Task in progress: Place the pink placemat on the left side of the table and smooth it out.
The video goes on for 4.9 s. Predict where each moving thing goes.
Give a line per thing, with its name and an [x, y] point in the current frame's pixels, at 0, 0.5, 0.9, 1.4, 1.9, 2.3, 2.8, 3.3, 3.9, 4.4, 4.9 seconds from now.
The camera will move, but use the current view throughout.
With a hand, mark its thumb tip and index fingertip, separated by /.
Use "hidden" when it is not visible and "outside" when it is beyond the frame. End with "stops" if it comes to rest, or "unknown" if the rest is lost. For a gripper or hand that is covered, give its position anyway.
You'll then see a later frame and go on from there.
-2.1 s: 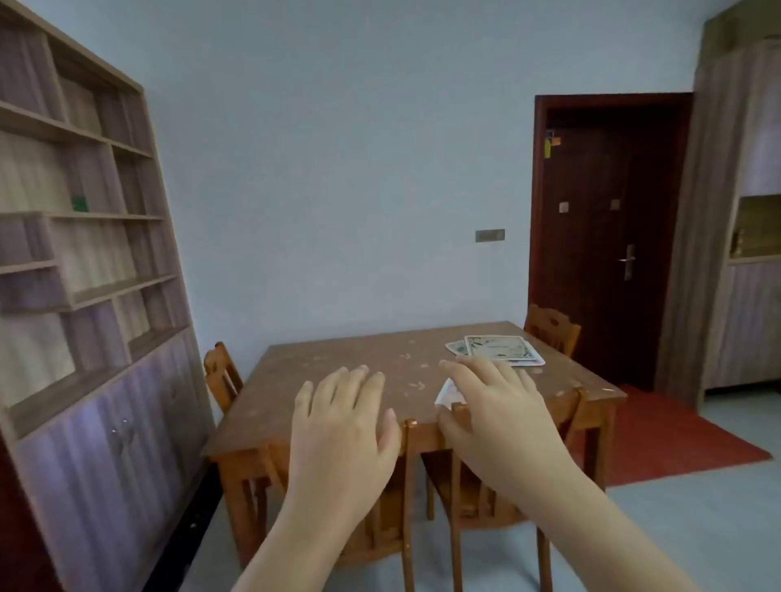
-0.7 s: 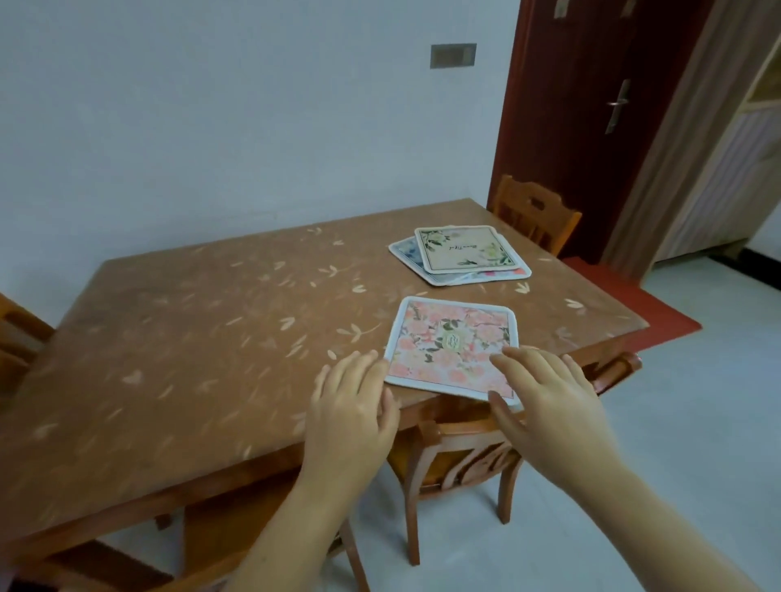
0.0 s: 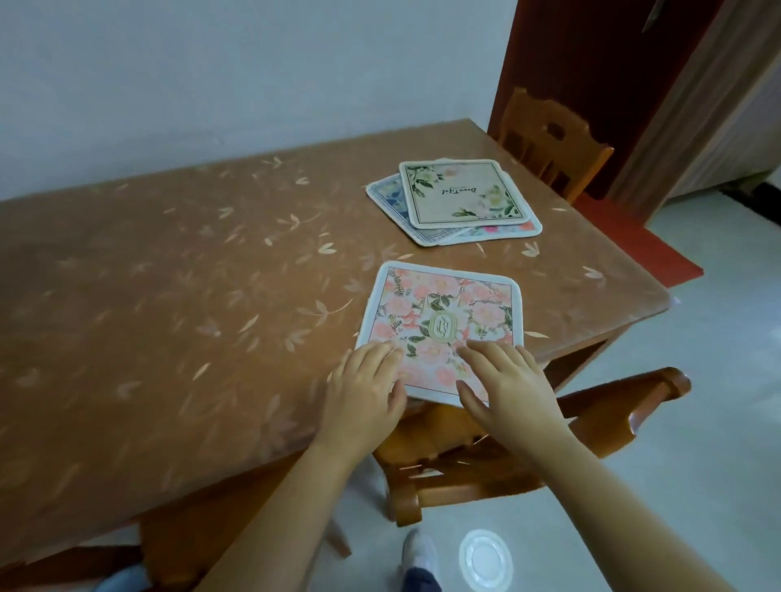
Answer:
pink floral placemat: [443, 327] [443, 327] [443, 327] [443, 322] [445, 315] [397, 303] [221, 330] [77, 358] [14, 353] [58, 278] [125, 358]
left hand: [399, 383]/[398, 355] [410, 390]/[412, 368] [413, 393]/[406, 373] [420, 397]/[408, 374] [412, 355]/[409, 354] [374, 316]/[371, 312] [176, 351]/[173, 344] outside outside outside [101, 438]/[98, 432]
right hand: [458, 384]/[461, 352] [435, 378]/[431, 354] [432, 400]/[429, 367] [435, 393]/[430, 363] [439, 352]/[441, 350] [413, 315]/[417, 313] [266, 323]/[265, 319] [103, 340]/[105, 335] [12, 264]/[12, 260] [81, 270]/[77, 266] [166, 415]/[163, 413]

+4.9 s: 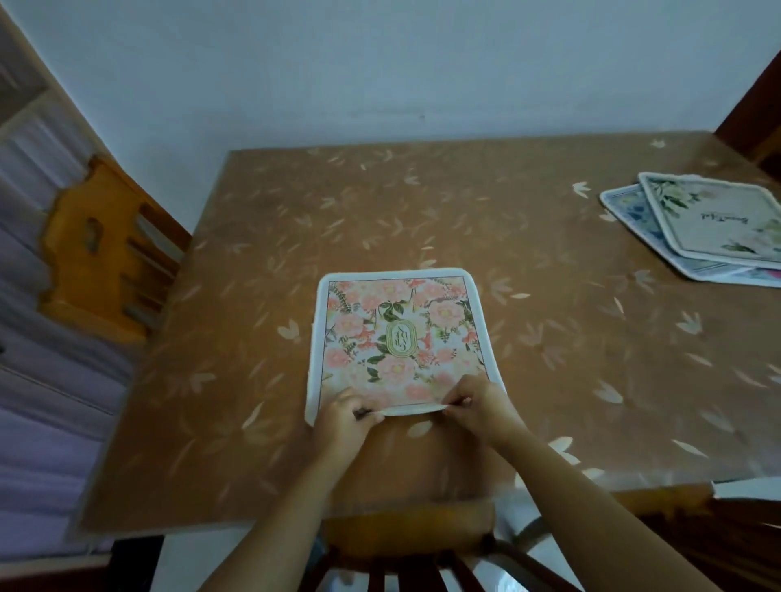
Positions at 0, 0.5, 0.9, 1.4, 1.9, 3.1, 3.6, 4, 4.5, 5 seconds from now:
pink floral placemat: [400, 337] [403, 341] [403, 357] [389, 362] [365, 381] [366, 328] [424, 294] [432, 299] [429, 358] [415, 368]
left hand: [382, 416]/[379, 409] [395, 437]/[387, 421] [407, 439]/[410, 433] [377, 438]/[377, 433] [340, 454]/[343, 454] [269, 296]/[273, 299] [326, 189]/[331, 187] [341, 328]/[344, 322] [405, 454]/[402, 434] [395, 432]/[398, 430]
right hand: [446, 409]/[444, 407] [448, 422]/[444, 421] [431, 439]/[433, 439] [441, 434]/[444, 430] [403, 445]/[401, 444] [468, 310]/[480, 306] [530, 205]/[541, 200] [499, 332]/[502, 326] [465, 435]/[466, 431] [472, 441]/[470, 435]

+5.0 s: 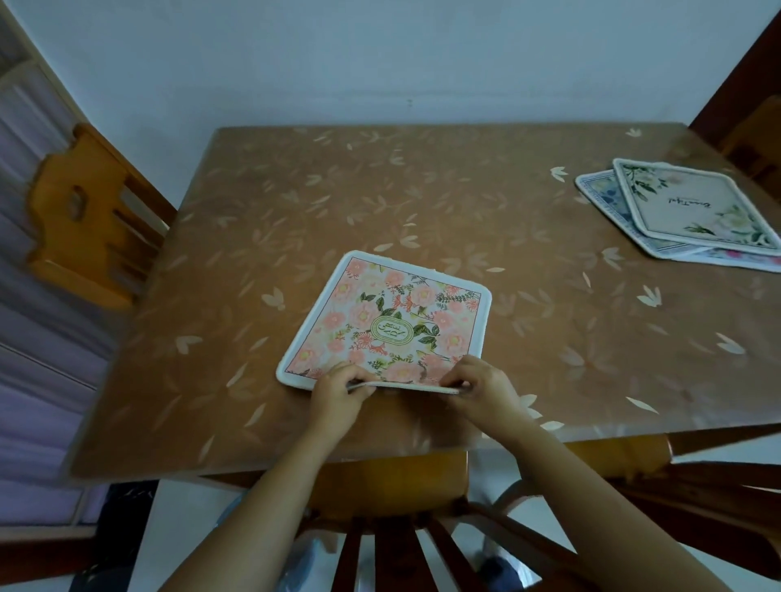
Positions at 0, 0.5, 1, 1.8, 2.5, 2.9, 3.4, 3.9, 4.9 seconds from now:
pink floral placemat: [392, 330] [371, 334] [360, 339] [342, 326] [371, 278] [387, 188] [390, 323] [381, 334] [383, 333]
left hand: [372, 386]/[374, 383] [381, 388]/[386, 377] [333, 406]/[331, 402] [281, 367]/[282, 365] [279, 219]/[284, 218] [281, 157]/[283, 152] [316, 407]/[321, 400] [304, 439]/[308, 431] [332, 428]/[328, 406]
right hand: [442, 394]/[441, 388] [390, 386]/[392, 385] [390, 389]/[391, 387] [430, 343]/[428, 337] [477, 240]/[476, 236] [493, 148]/[494, 142] [458, 397]/[455, 395] [450, 420]/[450, 411] [448, 422]/[450, 404]

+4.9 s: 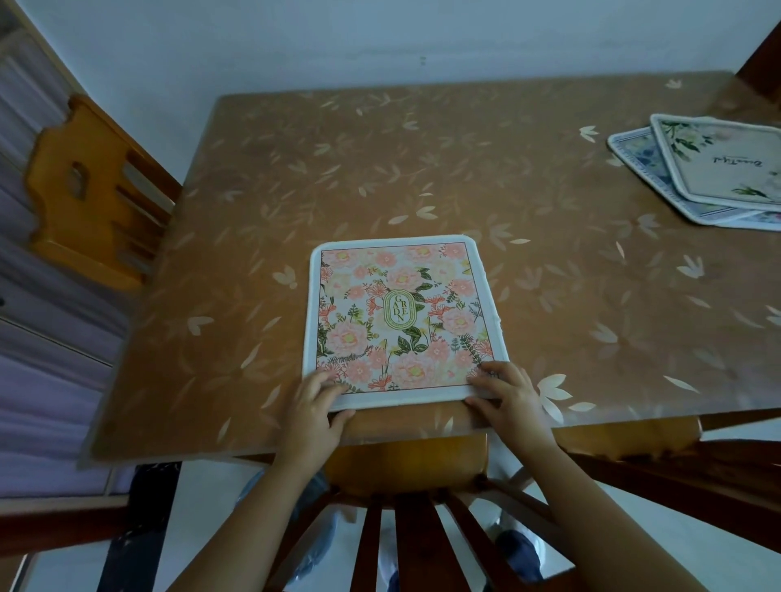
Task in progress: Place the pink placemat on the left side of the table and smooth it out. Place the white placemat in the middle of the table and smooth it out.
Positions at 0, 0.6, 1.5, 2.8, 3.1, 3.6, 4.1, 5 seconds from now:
left hand: [350, 410]/[345, 387] [367, 404]/[349, 363] [390, 293]/[379, 265] [395, 363]/[378, 330] [400, 378]/[384, 350] [469, 392]/[462, 352] [733, 453]/[708, 393] outside
right hand: [470, 403]/[473, 384] [447, 395]/[449, 362] [398, 287]/[404, 253] [424, 352]/[437, 311] [426, 370]/[439, 329] [499, 384]/[501, 340] [770, 447]/[773, 395] outside

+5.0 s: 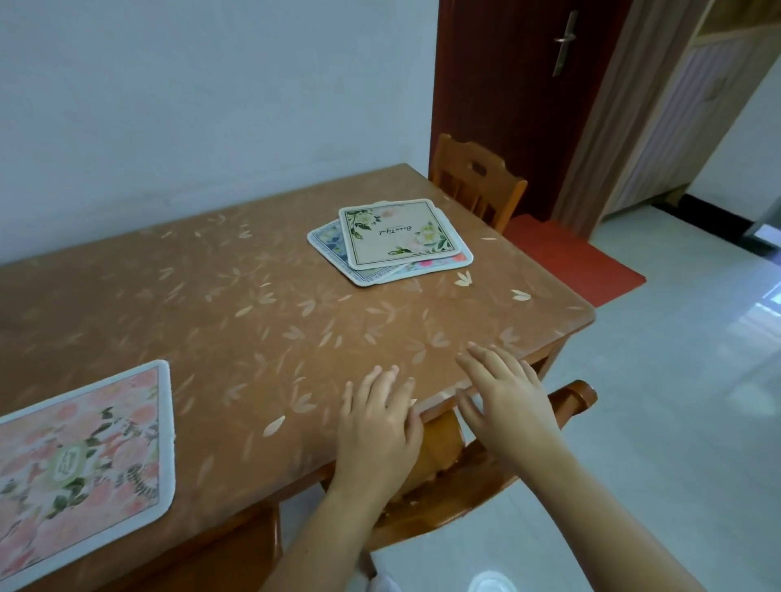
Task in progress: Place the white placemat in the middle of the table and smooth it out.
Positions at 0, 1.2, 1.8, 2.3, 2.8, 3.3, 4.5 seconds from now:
white placemat with flowers and lettering: [395, 232] [395, 232] [395, 232] [399, 237] [372, 281] [339, 331] [339, 365]
left hand: [412, 415]/[410, 387] [403, 281]/[400, 265] [406, 270]/[400, 261] [402, 268]/[406, 262] [379, 317]/[381, 314] [350, 383]/[351, 379] [341, 440]/[322, 417]
right hand: [457, 392]/[457, 357] [429, 270]/[424, 259] [423, 266]/[419, 255] [425, 262]/[421, 261] [407, 311]/[402, 308] [382, 371]/[376, 368] [399, 413]/[387, 387]

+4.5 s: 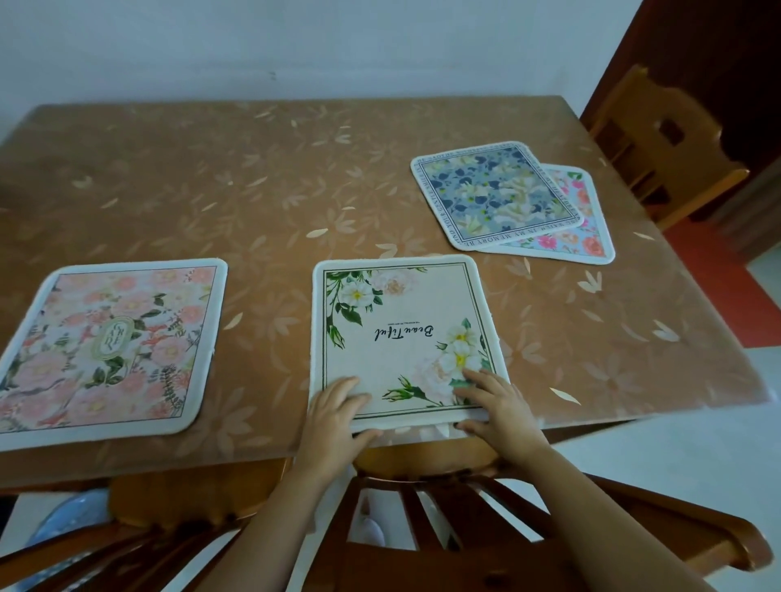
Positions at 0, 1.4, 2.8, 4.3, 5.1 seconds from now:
white placemat with flowers and lettering: [404, 333] [403, 327] [339, 331] [418, 326] [444, 332]
left hand: [381, 425]/[368, 389] [378, 423]/[366, 392] [347, 396]/[342, 393] [424, 375]/[427, 374] [434, 380]/[431, 374]
right hand: [456, 421]/[452, 384] [429, 415]/[426, 380] [361, 394]/[356, 393] [442, 386]/[440, 385] [454, 380]/[450, 378]

